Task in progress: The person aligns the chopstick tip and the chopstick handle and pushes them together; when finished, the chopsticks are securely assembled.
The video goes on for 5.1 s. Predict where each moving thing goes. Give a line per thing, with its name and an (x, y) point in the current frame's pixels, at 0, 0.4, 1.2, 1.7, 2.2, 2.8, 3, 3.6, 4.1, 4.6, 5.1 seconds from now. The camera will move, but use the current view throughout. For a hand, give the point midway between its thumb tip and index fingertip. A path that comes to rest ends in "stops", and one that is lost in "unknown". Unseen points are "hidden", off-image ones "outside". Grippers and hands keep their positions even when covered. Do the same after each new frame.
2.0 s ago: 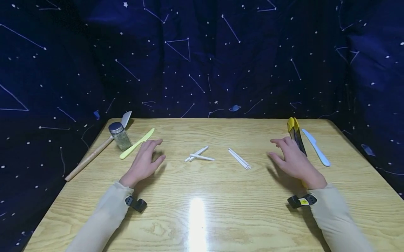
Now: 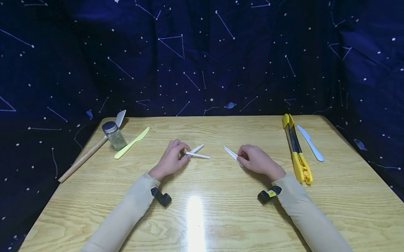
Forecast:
white chopstick handle: (198, 155) (199, 155) (200, 151) (201, 151) (203, 155) (205, 158) (206, 158) (207, 159) stops
white chopstick tip: (234, 154) (235, 154) (240, 148) (245, 148) (243, 149) (237, 152) stops
left hand: (195, 154) (195, 155) (196, 153) (196, 156) (198, 160) (200, 162) stops
right hand: (242, 157) (243, 158) (244, 154) (240, 152) (237, 151) (232, 153) (232, 154) (233, 154) stops

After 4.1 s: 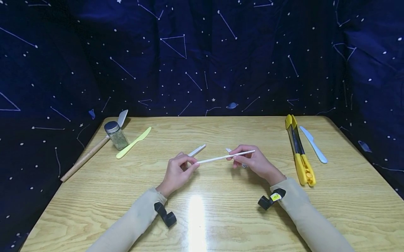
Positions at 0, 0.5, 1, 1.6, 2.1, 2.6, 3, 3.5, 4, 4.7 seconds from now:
white chopstick handle: (210, 160) (210, 160) (209, 161) (210, 162) (213, 163) (213, 174) (215, 184) (215, 190) (211, 187) (195, 167)
white chopstick tip: (241, 153) (240, 154) (238, 155) (237, 155) (237, 152) (232, 153) (228, 157) (223, 160) (219, 156) (195, 139)
left hand: (203, 164) (203, 164) (202, 165) (203, 166) (206, 169) (211, 168) (220, 178) (223, 185) (219, 181) (200, 163)
right hand: (235, 157) (235, 157) (233, 158) (233, 158) (232, 155) (230, 159) (227, 164) (223, 169) (228, 162) (239, 155)

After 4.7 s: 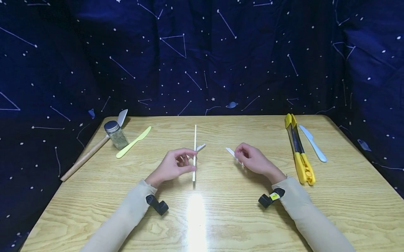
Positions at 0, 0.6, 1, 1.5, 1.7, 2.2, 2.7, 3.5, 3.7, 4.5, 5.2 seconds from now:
white chopstick handle: (194, 167) (170, 155) (165, 157) stops
white chopstick tip: (195, 139) (170, 129) (165, 133) (164, 140) stops
white chopstick tip: (235, 155) (235, 155) (235, 155) (235, 155) (235, 155) (235, 155) (235, 155) (235, 156) (235, 155) (234, 150) (237, 144)
left hand: (200, 162) (176, 150) (171, 152) (170, 153) (169, 153) (168, 149) (171, 149) (190, 157) (191, 157) (193, 157) (191, 154)

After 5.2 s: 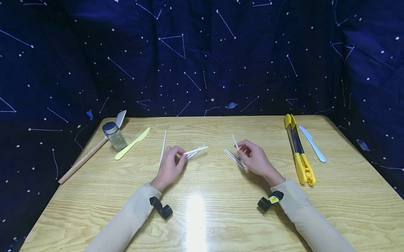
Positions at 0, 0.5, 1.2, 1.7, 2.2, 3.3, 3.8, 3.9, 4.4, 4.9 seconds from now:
white chopstick handle: (196, 150) (201, 155) (208, 160) (208, 158) (209, 160) (210, 161) (211, 162) (211, 162) (213, 164) (215, 174)
white chopstick tip: (237, 145) (245, 145) (244, 146) (239, 150) (238, 151) (239, 153) (239, 153) (239, 153) (239, 151) (233, 152)
left hand: (191, 155) (195, 161) (200, 166) (201, 165) (201, 166) (202, 167) (203, 169) (203, 169) (206, 172) (215, 183)
right hand: (241, 149) (245, 148) (242, 148) (239, 151) (237, 153) (239, 154) (238, 154) (238, 155) (237, 154) (233, 155)

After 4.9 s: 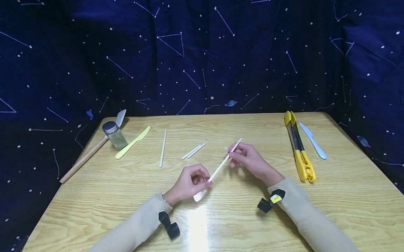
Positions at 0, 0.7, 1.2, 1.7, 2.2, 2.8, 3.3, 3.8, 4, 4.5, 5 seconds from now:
white chopstick handle: (215, 172) (214, 185) (215, 188) (211, 184) (201, 175) (188, 166) (177, 160) (173, 156) (173, 159) (171, 159) (165, 157)
white chopstick tip: (233, 150) (225, 155) (222, 158) (218, 155) (206, 147) (190, 140) (178, 134) (172, 133) (175, 140) (174, 140) (167, 138)
left hand: (215, 181) (220, 181) (221, 184) (218, 181) (208, 174) (194, 164) (184, 157) (179, 155) (179, 156) (177, 157) (171, 155)
right hand: (233, 153) (225, 160) (223, 162) (228, 157) (235, 152) (240, 156) stops

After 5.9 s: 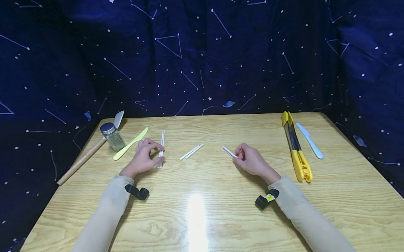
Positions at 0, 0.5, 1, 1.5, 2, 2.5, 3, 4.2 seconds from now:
white chopstick handle: (189, 152) (189, 152) (189, 152) (189, 152) (189, 152) (189, 152) (186, 148) (204, 160)
white chopstick tip: (233, 155) (232, 149) (238, 142) (241, 142) (239, 145) (239, 144) (237, 145) (238, 148)
left hand: (169, 154) (173, 155) (178, 156) (185, 160) (186, 160) (186, 159) (182, 154) (198, 169)
right hand: (239, 156) (237, 153) (240, 148) (239, 149) (236, 151) stops

